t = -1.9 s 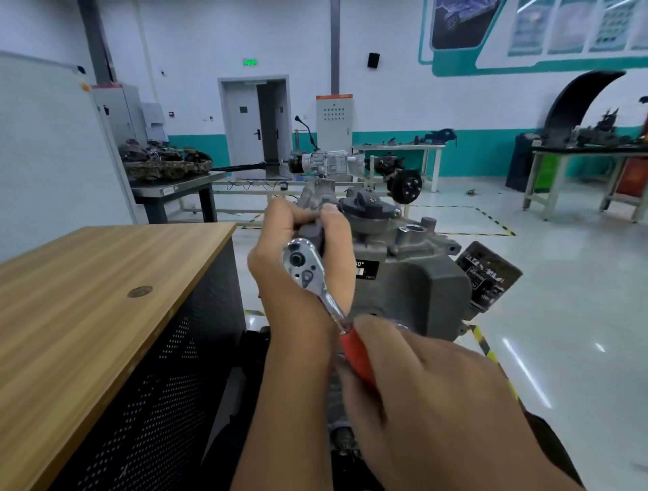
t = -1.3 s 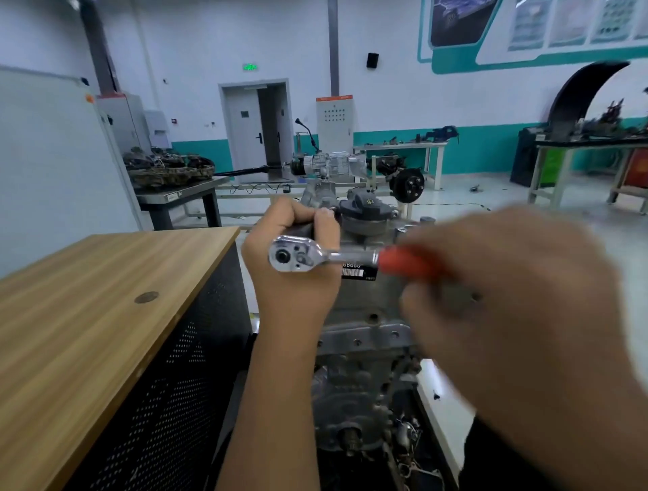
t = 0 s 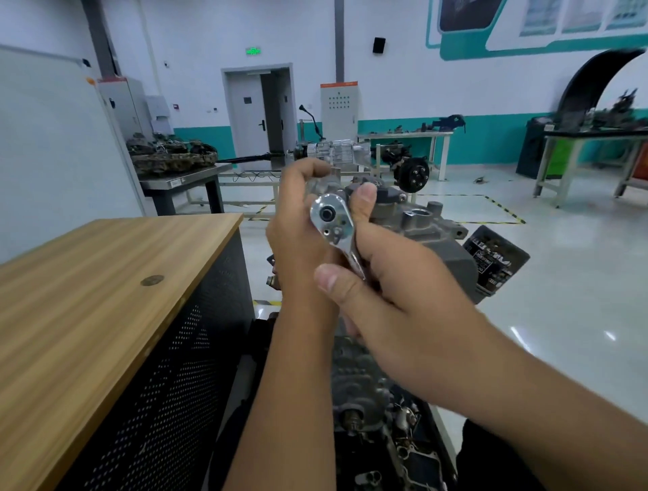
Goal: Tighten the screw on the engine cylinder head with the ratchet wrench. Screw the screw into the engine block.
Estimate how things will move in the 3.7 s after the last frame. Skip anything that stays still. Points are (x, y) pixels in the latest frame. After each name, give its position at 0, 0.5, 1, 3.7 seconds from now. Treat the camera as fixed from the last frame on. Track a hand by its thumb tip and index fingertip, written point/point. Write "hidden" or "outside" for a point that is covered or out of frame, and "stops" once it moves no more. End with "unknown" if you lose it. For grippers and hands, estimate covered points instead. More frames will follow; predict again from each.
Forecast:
red-handled ratchet wrench with black socket extension: (339, 231) (339, 253) (338, 272) hidden

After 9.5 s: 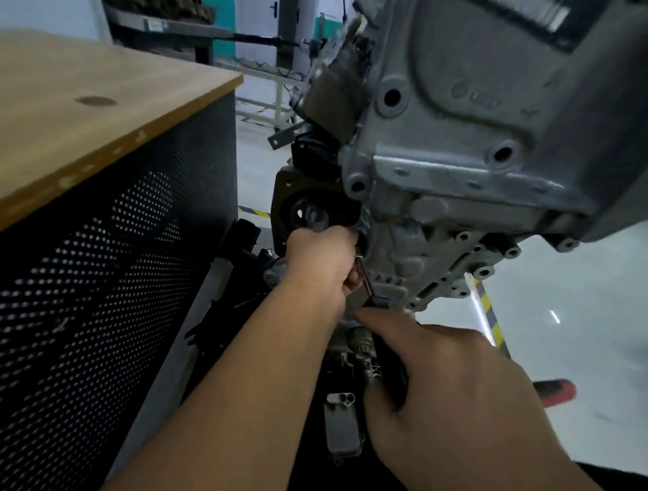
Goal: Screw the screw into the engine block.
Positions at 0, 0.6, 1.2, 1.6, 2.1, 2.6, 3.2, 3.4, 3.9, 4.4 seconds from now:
red-handled ratchet wrench with black socket extension: (385, 349) (384, 359) (376, 352) (354, 401) (354, 390) (359, 394) (411, 372) (359, 392) (352, 389) (387, 411)
left hand: (351, 238)/(348, 238) (344, 243)/(349, 243) (382, 294)/(409, 319) (356, 289)/(369, 310) (357, 287)/(385, 294) (365, 281)/(377, 286) (378, 276)/(400, 283) (367, 284)/(371, 280) (363, 275)/(366, 278) (375, 325)/(404, 336)
right hand: (376, 393)/(346, 306) (375, 401)/(336, 333) (362, 383)/(393, 338) (410, 477)/(434, 478) (370, 461)/(416, 482) (369, 454)/outside (407, 397)/(425, 439) (392, 438)/(397, 421) (374, 414)/(386, 392) (438, 385)/(615, 349)

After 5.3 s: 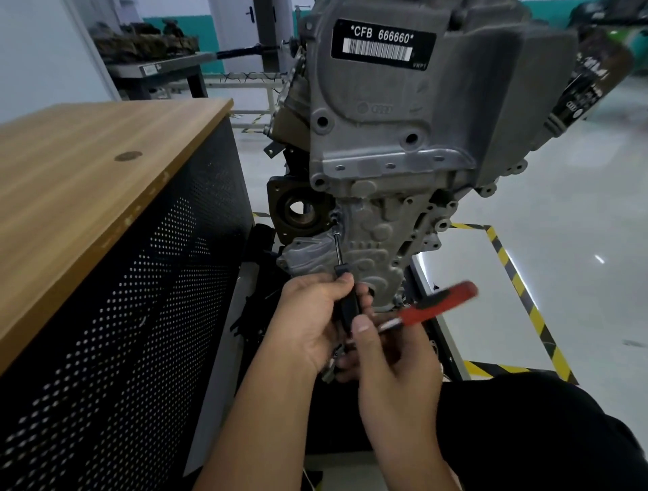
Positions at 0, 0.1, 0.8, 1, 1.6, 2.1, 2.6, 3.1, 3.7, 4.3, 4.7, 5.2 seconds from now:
red-handled ratchet wrench with black socket extension: (350, 312) (355, 314) (366, 313) (362, 311) (355, 302) (361, 300) (358, 311) (356, 309) (357, 306) (338, 318) (337, 323) (354, 330)
left hand: (355, 280)/(361, 283) (355, 271)/(361, 274) (356, 279)/(367, 276) (354, 265)/(364, 271) (353, 269)/(360, 270) (360, 268)/(365, 274) (360, 272)/(362, 276) (351, 266)/(357, 269) (357, 260)/(357, 263) (332, 250)/(356, 253) (347, 252)/(351, 253) (359, 262)/(361, 255)
right hand: (362, 320)/(365, 311) (370, 316)/(350, 312) (350, 332)/(368, 309) (377, 314)/(357, 305) (353, 315)/(361, 312) (361, 313)/(369, 322) (342, 332)/(362, 323) (362, 329)/(350, 316) (367, 320)/(350, 333) (339, 345)/(351, 339) (347, 352)/(371, 361) (352, 356)/(377, 354)

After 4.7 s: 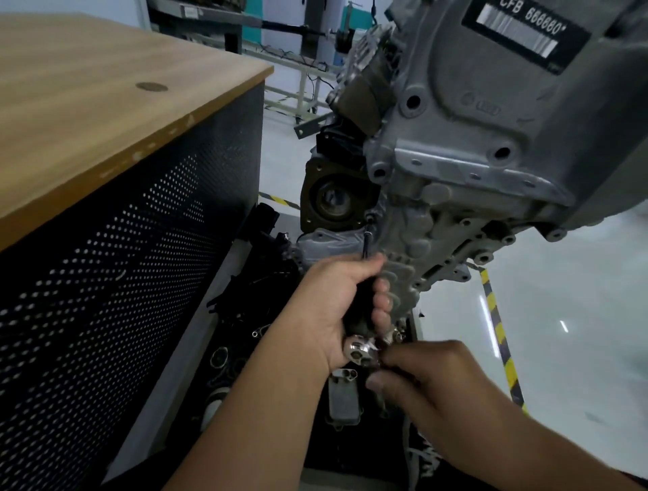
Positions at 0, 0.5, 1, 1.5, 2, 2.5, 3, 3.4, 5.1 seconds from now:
red-handled ratchet wrench with black socket extension: (359, 339) (372, 350) (363, 343) (356, 341) (353, 358) (353, 346) (353, 340) (350, 334) (450, 338)
small metal screw: (369, 219) (369, 219) (369, 219) (369, 219) (372, 215) hidden hidden hidden (373, 237)
left hand: (386, 261)/(390, 263) (393, 275)/(398, 268) (377, 260)/(387, 268) (364, 265)/(380, 275) (369, 211)/(365, 211) (366, 211)/(370, 213) (336, 228)/(348, 226) (320, 213)/(334, 227) (370, 218)/(386, 225)
right hand: (365, 377)/(397, 397) (360, 380)/(396, 387) (372, 386)/(391, 388) (366, 382)/(375, 378) (363, 389)/(354, 350) (382, 395)/(381, 387) (386, 399)/(390, 396) (381, 399)/(394, 397) (441, 374)/(426, 356)

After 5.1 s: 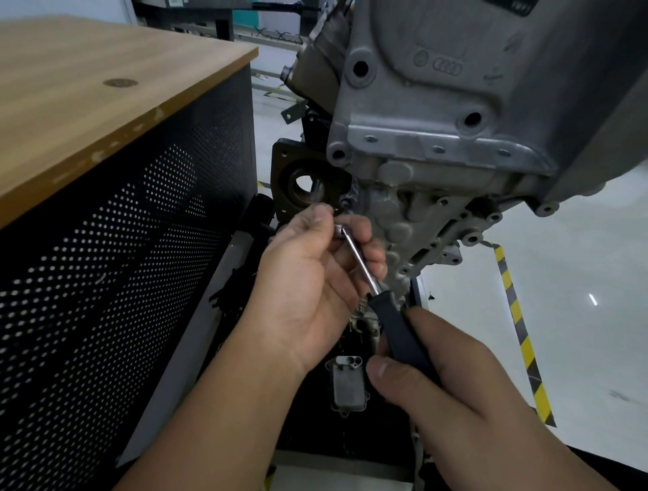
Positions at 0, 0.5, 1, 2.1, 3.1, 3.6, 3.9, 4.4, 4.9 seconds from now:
red-handled ratchet wrench with black socket extension: (400, 334) (406, 334) (391, 331) (360, 293) (367, 284) (365, 283) (361, 279) (360, 285) (352, 285)
small metal screw: (332, 225) (321, 207) (312, 188) (344, 205) stops
left hand: (327, 204)/(342, 210) (324, 190)/(337, 222) (321, 199)/(322, 232) (345, 210)/(356, 211) (350, 212)/(355, 212) (345, 210)/(350, 205) (342, 208)/(351, 202) (347, 213)/(354, 207) (342, 216)/(347, 215)
right hand: (377, 378)/(382, 353) (370, 352)/(363, 344) (342, 378)/(356, 357) (329, 303)/(330, 307) (344, 305)/(341, 311) (344, 303)/(339, 311) (337, 297)/(336, 307) (340, 306)/(337, 315) (323, 285)/(346, 308)

